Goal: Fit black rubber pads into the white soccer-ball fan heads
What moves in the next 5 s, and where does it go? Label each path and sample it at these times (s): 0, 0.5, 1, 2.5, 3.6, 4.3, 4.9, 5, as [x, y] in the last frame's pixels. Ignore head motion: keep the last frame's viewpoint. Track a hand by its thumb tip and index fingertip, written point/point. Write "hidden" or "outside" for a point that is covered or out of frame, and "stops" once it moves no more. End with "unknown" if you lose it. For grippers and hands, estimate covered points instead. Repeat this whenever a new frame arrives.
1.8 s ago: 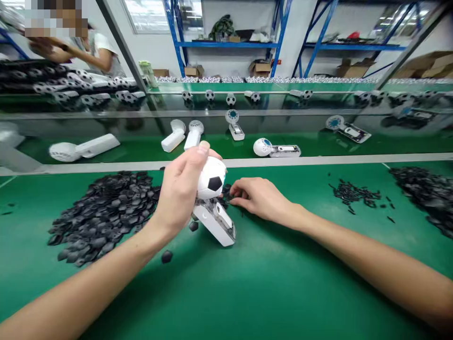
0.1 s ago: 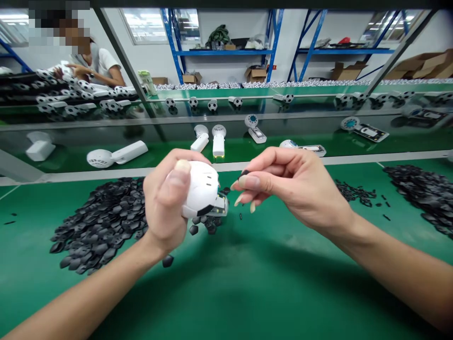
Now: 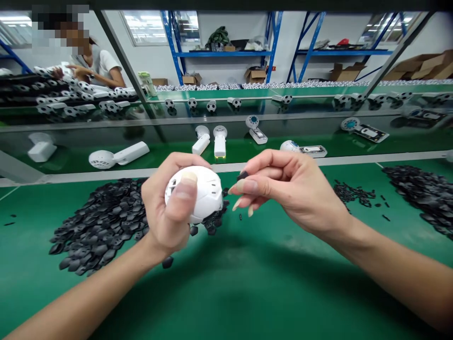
white soccer-ball folding fan: [198, 195] [202, 200] [203, 206] [190, 187] [217, 203] [217, 180] [216, 156] [224, 160]
black pentagonal rubber pad: [243, 176] [230, 192] [226, 198] [188, 161] hidden hidden hidden hidden
black pentagonal rubber pad: hidden hidden hidden hidden [250, 197] [259, 172] [255, 169] [247, 178]
left hand: [199, 169]/[209, 176] [206, 191]/[215, 183] [214, 208]/[219, 185] [171, 139]/[201, 166] [225, 163]/[224, 184] [216, 171]/[214, 187] [212, 148]/[218, 151] [227, 164]/[229, 165]
right hand: [229, 183]/[243, 180] [222, 211]/[230, 198] [215, 224]/[237, 211] [233, 170]/[240, 175] [256, 197]/[258, 208] [258, 174]/[257, 184] [248, 170]/[259, 175] [240, 183]/[252, 186]

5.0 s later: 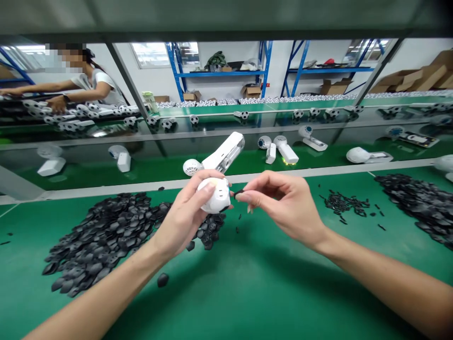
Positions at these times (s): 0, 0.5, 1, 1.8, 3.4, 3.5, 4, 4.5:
white soccer-ball folding fan: [218, 177] [218, 174] [212, 176] [203, 169] [213, 175] [217, 178] [226, 197] [232, 203]
black pentagonal rubber pad: [239, 194] [232, 201] hidden hidden hidden hidden hidden hidden
left hand: [220, 180]/[224, 180] [233, 198]/[228, 193] [228, 195]/[215, 192] [215, 180]/[209, 172] [197, 179]/[199, 170] [200, 182]/[202, 172] [225, 202]/[218, 187] [232, 213]/[218, 193]
right hand: [232, 198]/[244, 200] [218, 216]/[234, 212] [231, 203]/[223, 206] [225, 216]/[224, 214] [203, 199]/[219, 202] [200, 205]/[221, 205] [204, 226]/[210, 215] [204, 236]/[215, 223]

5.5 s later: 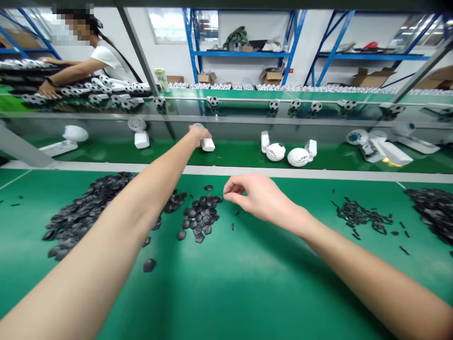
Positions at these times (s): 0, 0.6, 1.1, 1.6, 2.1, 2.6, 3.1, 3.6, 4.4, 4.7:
white soccer-ball folding fan: hidden [168, 133] [176, 162] [185, 173] [193, 185] [205, 190] [202, 193] [202, 193] [199, 194] [198, 196]
black pentagonal rubber pad: hidden hidden hidden [216, 189] [224, 177] [231, 175] [234, 172] [235, 186] [223, 180] [214, 184]
right hand: [228, 197]/[226, 200] [229, 208]/[226, 209] [227, 202]/[222, 200] [220, 195]/[212, 192] [229, 181]/[218, 180] [218, 178]/[243, 177] [226, 172]/[238, 174] [235, 188]/[238, 198] [218, 186]/[230, 192] [203, 197]/[222, 191]

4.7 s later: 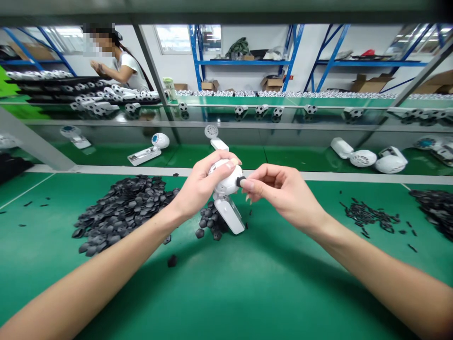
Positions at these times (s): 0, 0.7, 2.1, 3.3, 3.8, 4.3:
white soccer-ball folding fan: [226, 192] [227, 193] [208, 182] [170, 162] [184, 176] [220, 201]
black pentagonal rubber pad: [241, 181] [238, 187] hidden [158, 129] [184, 148] [229, 186]
left hand: [239, 162]/[237, 169] [261, 194]/[239, 170] [228, 160]/[212, 146] [159, 108]/[161, 119] [195, 135]/[191, 137] [241, 174]/[233, 176]
right hand: [234, 192]/[246, 188] [231, 199]/[241, 197] [249, 176]/[246, 175] [222, 234]/[223, 235] [228, 208]/[227, 211] [232, 185]/[247, 185]

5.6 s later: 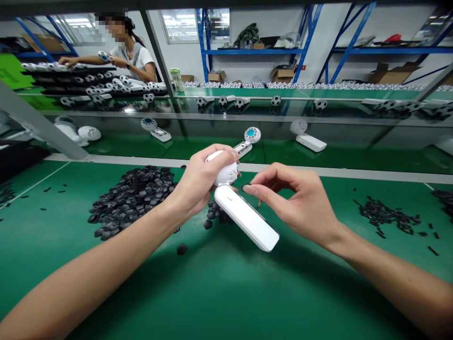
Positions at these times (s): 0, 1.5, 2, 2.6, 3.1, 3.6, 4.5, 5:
white soccer-ball folding fan: [236, 198] [244, 216] [246, 219] [249, 217] [190, 174] [233, 210] stops
left hand: [242, 157]/[237, 159] [264, 176]/[250, 177] [268, 180]/[251, 178] [278, 167]/[256, 176] [227, 152]/[222, 152] [256, 194]/[256, 195] [260, 184]/[253, 192] [259, 183]/[253, 192]
right hand: [244, 188]/[252, 195] [234, 207]/[252, 185] [234, 204]/[251, 187] [234, 193]/[257, 195] [246, 198]/[245, 200] [249, 206]/[248, 216] [243, 190]/[249, 192] [247, 176]/[256, 178]

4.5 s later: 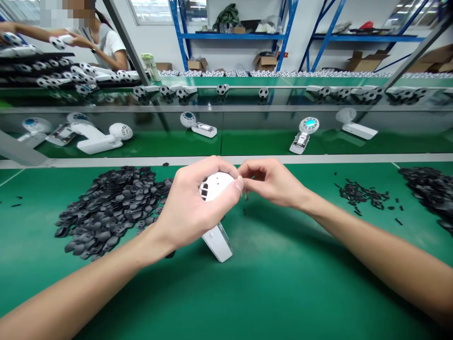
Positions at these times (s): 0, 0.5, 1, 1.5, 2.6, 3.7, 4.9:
white soccer-ball folding fan: [217, 210] [217, 209] [220, 211] [220, 211] [218, 217] [215, 214] [207, 209]
black pentagonal rubber pad: hidden [236, 167] [239, 168] [245, 158] [248, 153] [253, 179] [236, 191]
left hand: [243, 179]/[238, 188] [242, 179]/[237, 189] [244, 182]/[241, 191] [244, 183]/[241, 191] [241, 185]/[241, 197] [233, 174]/[231, 187] [218, 174]/[229, 192]
right hand: [228, 187]/[235, 188] [229, 172]/[240, 173] [235, 174]/[229, 164] [241, 164]/[243, 163] [246, 154]/[255, 159] [260, 181]/[258, 197] [232, 206]/[250, 195]

